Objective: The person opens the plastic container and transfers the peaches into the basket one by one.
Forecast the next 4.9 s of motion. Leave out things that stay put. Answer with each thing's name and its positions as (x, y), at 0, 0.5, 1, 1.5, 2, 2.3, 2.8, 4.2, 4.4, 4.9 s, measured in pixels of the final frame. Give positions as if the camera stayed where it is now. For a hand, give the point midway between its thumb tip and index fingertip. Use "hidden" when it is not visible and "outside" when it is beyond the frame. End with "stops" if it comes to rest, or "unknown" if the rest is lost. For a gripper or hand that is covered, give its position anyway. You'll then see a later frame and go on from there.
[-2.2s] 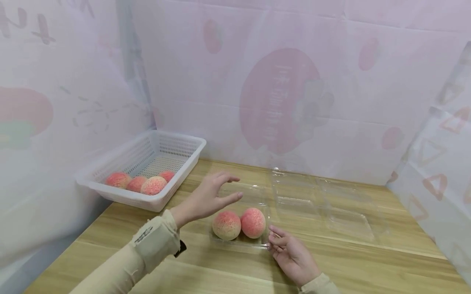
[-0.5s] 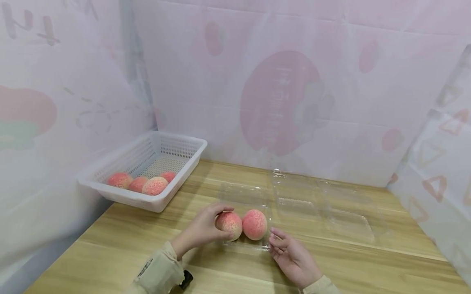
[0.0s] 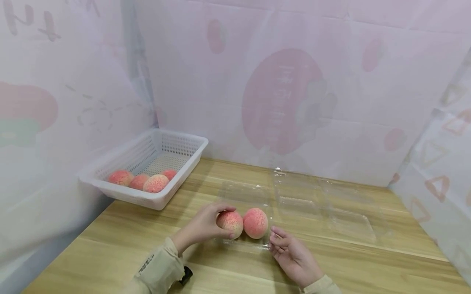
left hand: (229, 221) (231, 222) (231, 222) (231, 223) (231, 223) (231, 222) (230, 219) (229, 214) (229, 213) (229, 210)

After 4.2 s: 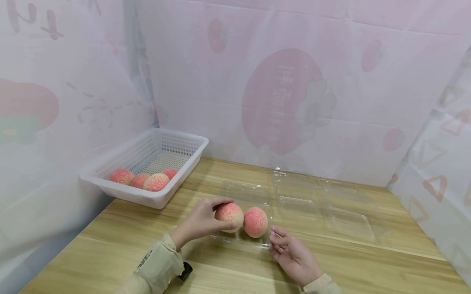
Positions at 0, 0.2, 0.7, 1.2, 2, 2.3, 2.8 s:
yellow and pink peach: (230, 217) (229, 216) (229, 214) (228, 210) (225, 202) (220, 196) (208, 184)
left hand: (229, 213) (229, 212) (229, 209) (228, 205) (223, 197) (217, 191) (202, 178)

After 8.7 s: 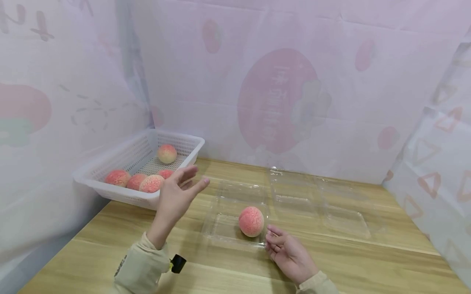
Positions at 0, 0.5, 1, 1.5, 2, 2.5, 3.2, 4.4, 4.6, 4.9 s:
left hand: (198, 174) (223, 193) (234, 205) (239, 210) (243, 213) (246, 213) (247, 217) stops

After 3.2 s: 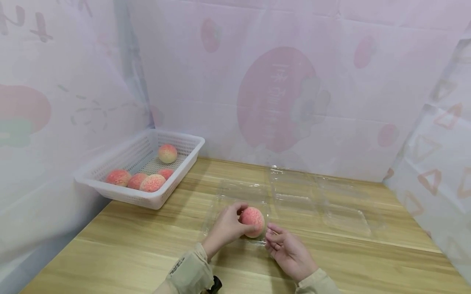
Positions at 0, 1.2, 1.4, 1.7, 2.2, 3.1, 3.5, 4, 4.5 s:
pink peach: (252, 222) (252, 223) (252, 223) (252, 223) (251, 222) (250, 217) (250, 210) (249, 209) (248, 206)
left hand: (247, 216) (248, 219) (248, 219) (248, 219) (248, 219) (246, 214) (247, 209) (246, 206) (245, 204)

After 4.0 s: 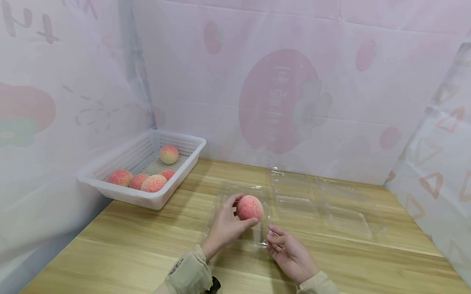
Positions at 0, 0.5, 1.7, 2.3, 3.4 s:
pink peach: (249, 210) (249, 208) (240, 200) (235, 195) (208, 173)
left hand: (246, 207) (245, 205) (236, 197) (230, 192) (202, 170)

